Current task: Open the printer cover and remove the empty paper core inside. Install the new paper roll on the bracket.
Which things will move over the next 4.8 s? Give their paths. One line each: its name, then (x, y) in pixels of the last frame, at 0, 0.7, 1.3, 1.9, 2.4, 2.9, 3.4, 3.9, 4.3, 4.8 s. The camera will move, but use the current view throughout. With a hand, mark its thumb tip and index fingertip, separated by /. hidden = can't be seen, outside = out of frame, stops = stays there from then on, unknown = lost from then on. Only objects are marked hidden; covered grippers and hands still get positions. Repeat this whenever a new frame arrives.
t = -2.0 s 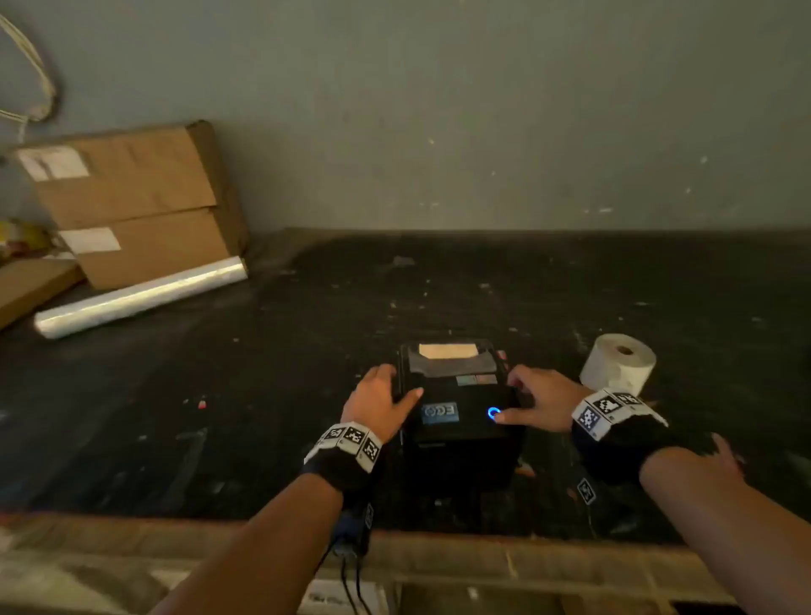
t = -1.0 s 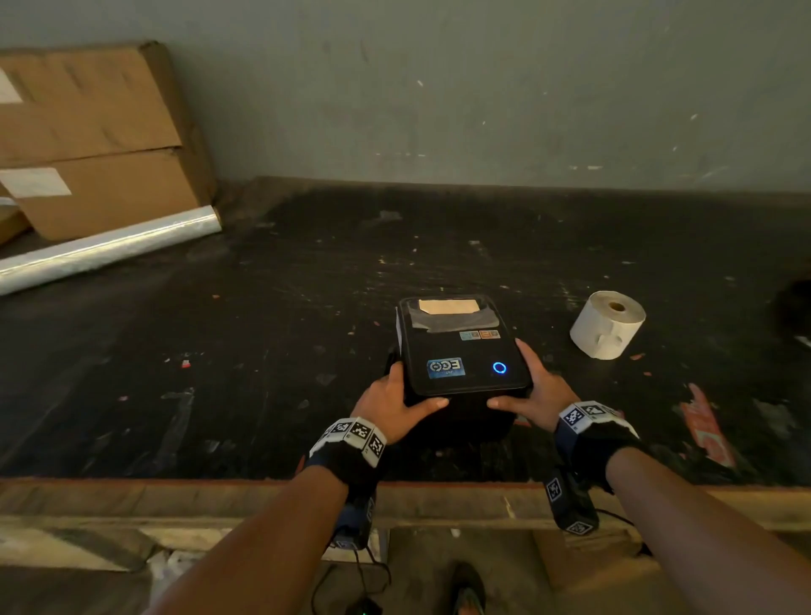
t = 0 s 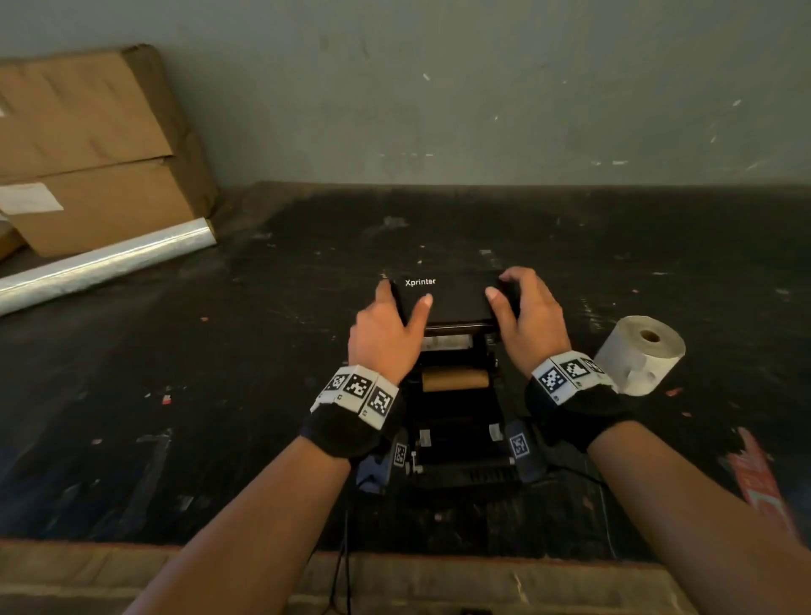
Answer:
black label printer cover: (454, 302) (445, 269) (448, 281) stops
empty brown cardboard core: (455, 379) (455, 379) (455, 379) (455, 379) (465, 354) (573, 385) (669, 369) (688, 380) (690, 369) (664, 368)
black roll bracket spindle: hidden hidden hidden (491, 377) (506, 345) (634, 393) (727, 376) (736, 384) (735, 367) (730, 364)
black bracket end plate: hidden hidden hidden (419, 378) (421, 349) (513, 375) (571, 373) (580, 397) hidden hidden
left hand: (429, 294)/(395, 283) (408, 245)/(396, 230) (414, 284)/(394, 266) (422, 392)/(419, 368) (420, 355)/(421, 338) (519, 373)/(521, 352) (576, 362)/(584, 364) (586, 411)/(568, 401) (596, 377)/(583, 372) (642, 380)/(631, 364)
right hand: (491, 290)/(500, 275) (482, 238)/(473, 232) (493, 275)/(501, 259) (472, 412)/(487, 363) (513, 358)/(506, 323) (646, 391)/(629, 367) (740, 372)/(720, 358) (733, 376)/(721, 367) (726, 360)/(718, 354) (752, 359)/(733, 354)

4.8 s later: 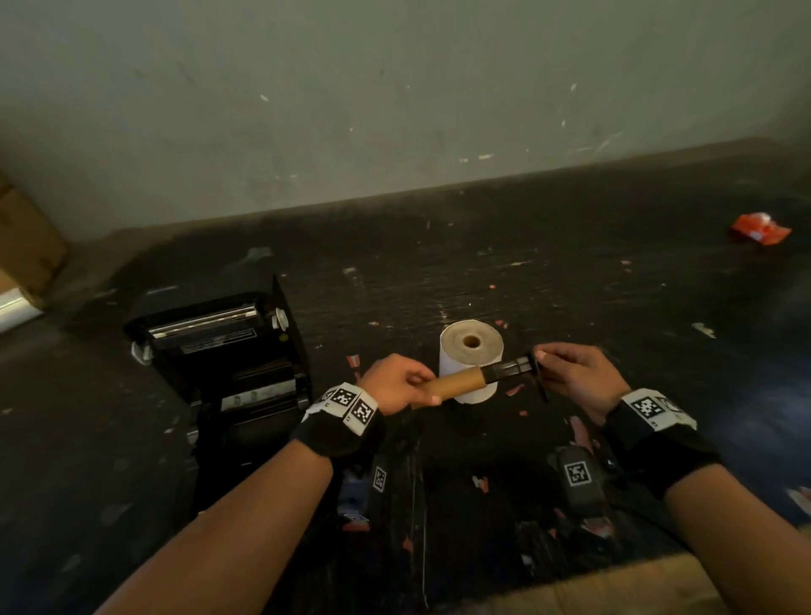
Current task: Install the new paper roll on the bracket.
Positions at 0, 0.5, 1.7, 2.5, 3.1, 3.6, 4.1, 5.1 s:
empty brown cardboard core: (452, 384) (449, 458) (441, 457) stops
white paper roll: (471, 354) (471, 354) (460, 357) (469, 325) (442, 360) (439, 366) stops
black roll bracket spindle: (513, 368) (524, 443) hidden (501, 445) (501, 445) (501, 445) (501, 445) (547, 425)
small white sealing sticker: (472, 390) (472, 390) hidden (483, 329) (456, 363) (512, 381) (514, 397) (520, 401)
left hand: (440, 399)/(440, 380) (434, 474)/(431, 453) (437, 357)/(445, 339) (458, 314)/(440, 298) (442, 343)/(424, 330) (436, 350)/(416, 333) (439, 353)/(419, 330) (437, 361)/(423, 333)
right hand: (537, 356)/(525, 352) (563, 422)/(553, 427) (451, 371)/(466, 339) (488, 300)/(491, 314) (463, 360)/(460, 355) (516, 378)/(518, 375) (525, 393)/(525, 376) (557, 409)/(562, 405)

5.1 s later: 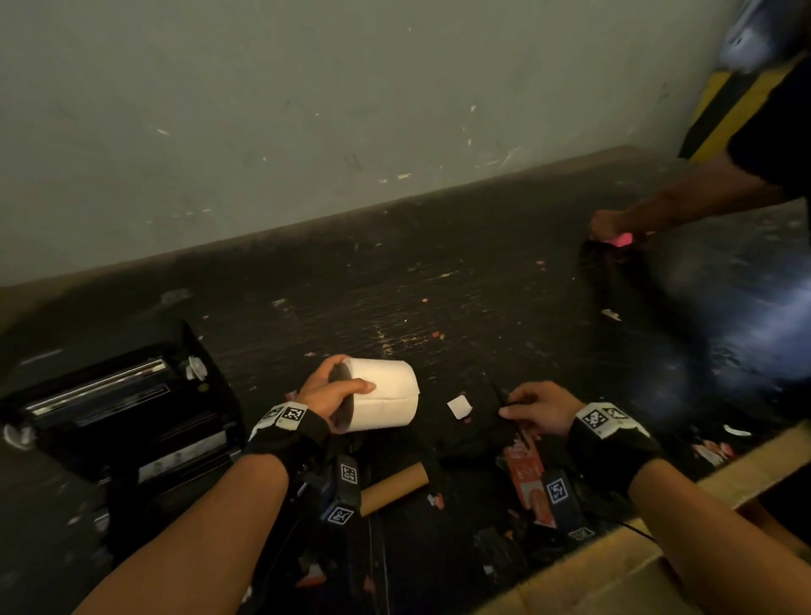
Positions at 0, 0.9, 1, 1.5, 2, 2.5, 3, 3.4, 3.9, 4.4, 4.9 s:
white paper roll: (378, 394) (362, 353) (361, 356) (355, 364) (370, 384) (384, 384) (447, 382) (461, 395) (451, 396) (433, 364) (427, 359)
black roll bracket spindle: (488, 429) (456, 343) (453, 343) (444, 352) (413, 368) (421, 347) hidden hidden hidden hidden hidden
black bracket end plate: hidden hidden hidden hidden hidden hidden (357, 457) (357, 453) (357, 448) (353, 376) (374, 362)
left hand: (375, 384)/(358, 358) (343, 353)/(342, 321) (341, 356)/(340, 322) (336, 368)/(333, 330) (352, 394)/(350, 348) (363, 389)/(357, 347) (363, 447)/(340, 415) (365, 480)/(349, 449) (359, 440)/(356, 434) (354, 353)/(351, 344) (372, 342)/(369, 338)
right hand: (496, 411)/(501, 406) (488, 341)/(486, 326) (487, 338)/(484, 322) (471, 349)/(468, 334) (417, 362)/(410, 340) (397, 354)/(408, 335) (462, 356)/(470, 339) (479, 371)/(487, 352) (466, 370)/(474, 351) (450, 339)/(449, 329) (444, 335)/(452, 321)

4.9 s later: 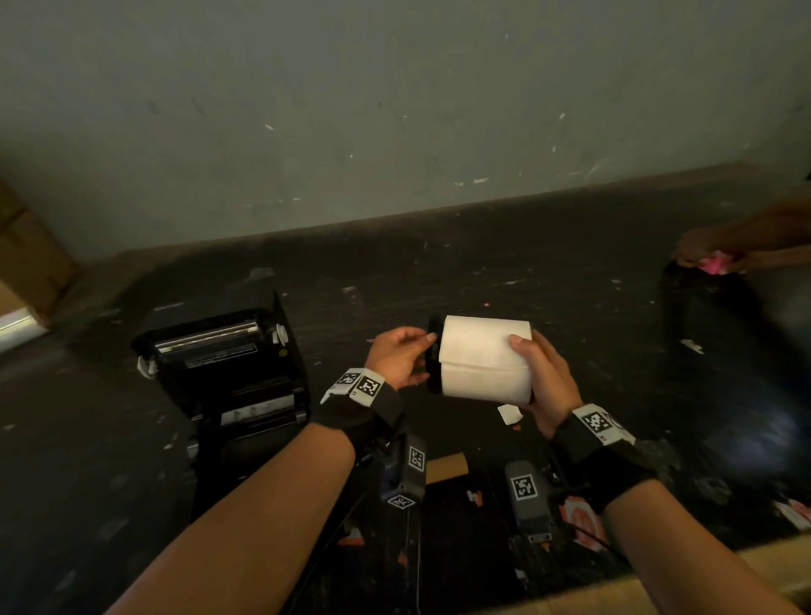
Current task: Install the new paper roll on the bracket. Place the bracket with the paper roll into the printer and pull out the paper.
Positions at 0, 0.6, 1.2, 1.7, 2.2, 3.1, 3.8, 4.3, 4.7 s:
white paper roll: (485, 359) (485, 357) (487, 354) (451, 363) (361, 371) (209, 437) (238, 437) (250, 445) (252, 448)
black roll bracket spindle: hidden hidden hidden (494, 335) (403, 337) (253, 420) (278, 419) (288, 424) (291, 428)
black bracket end plate: (435, 354) (439, 352) (436, 353) (403, 365) (301, 380) (143, 450) (183, 448) (196, 453) (198, 457)
left hand: (434, 335)/(431, 331) (440, 346)/(434, 332) (434, 347)/(433, 318) (398, 369)/(403, 345) (313, 353)/(328, 344) (171, 461)/(183, 409) (197, 462)/(202, 409) (216, 469)/(203, 412) (218, 471)/(210, 416)
right hand: (505, 338)/(514, 326) (506, 337)/(531, 326) (505, 332)/(524, 320) (466, 341)/(484, 323) (374, 352)/(406, 318) (258, 413)/(252, 415) (290, 421)/(287, 416) (296, 424)/(290, 424) (295, 429)/(291, 424)

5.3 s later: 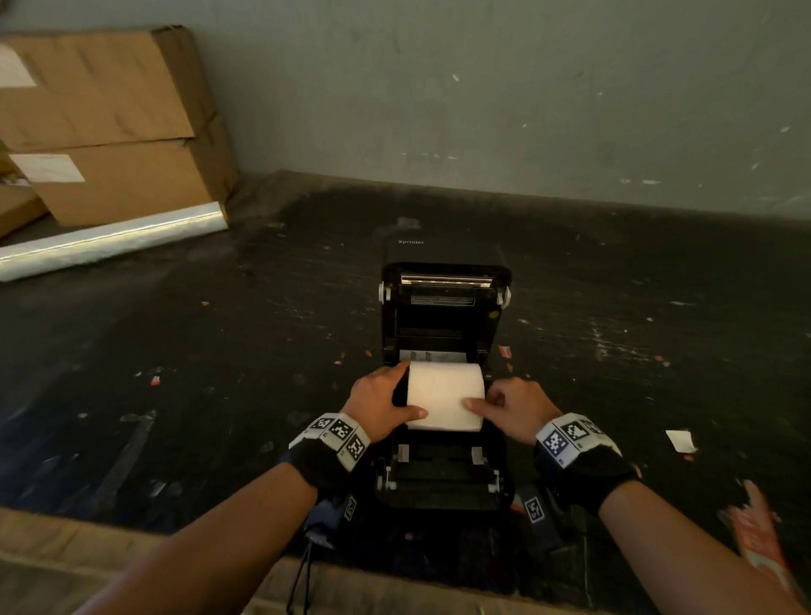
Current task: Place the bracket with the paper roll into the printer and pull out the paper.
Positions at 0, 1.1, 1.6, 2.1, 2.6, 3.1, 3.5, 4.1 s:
left hand: (423, 409)/(410, 357) (420, 429)/(412, 414) (411, 420)/(407, 419) (416, 428)/(409, 428) (414, 427)/(408, 427) (413, 430)/(408, 429) (412, 434)/(402, 416) (422, 469)/(430, 449)
right hand: (464, 396)/(484, 411) (474, 407)/(478, 429) (471, 432)/(472, 437) (467, 434)/(474, 446) (468, 435)/(472, 442) (467, 438)/(472, 447) (477, 428)/(480, 424) (471, 470)/(466, 467)

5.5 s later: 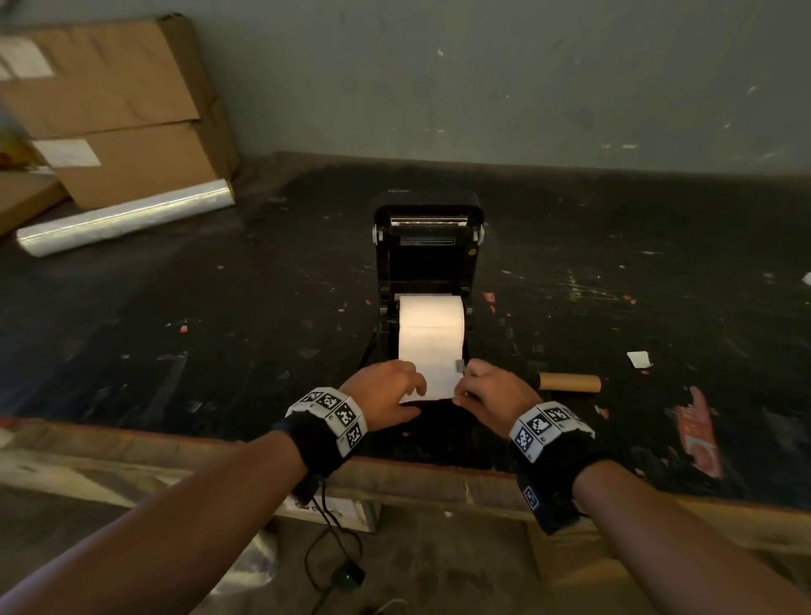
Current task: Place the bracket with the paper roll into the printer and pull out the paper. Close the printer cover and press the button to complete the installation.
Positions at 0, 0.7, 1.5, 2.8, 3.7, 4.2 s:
black label printer cover: (428, 237) (428, 237) (428, 237) (428, 230) (432, 325) (434, 331)
left hand: (418, 406)/(421, 393) (409, 426)/(412, 427) (395, 282)/(389, 284) (395, 206)/(385, 205) (403, 356)/(392, 323) (401, 357)/(380, 322)
right hand: (454, 397)/(454, 395) (468, 427)/(463, 426) (485, 292)/(482, 290) (474, 211)/(479, 192) (464, 360)/(492, 325) (464, 358)/(495, 332)

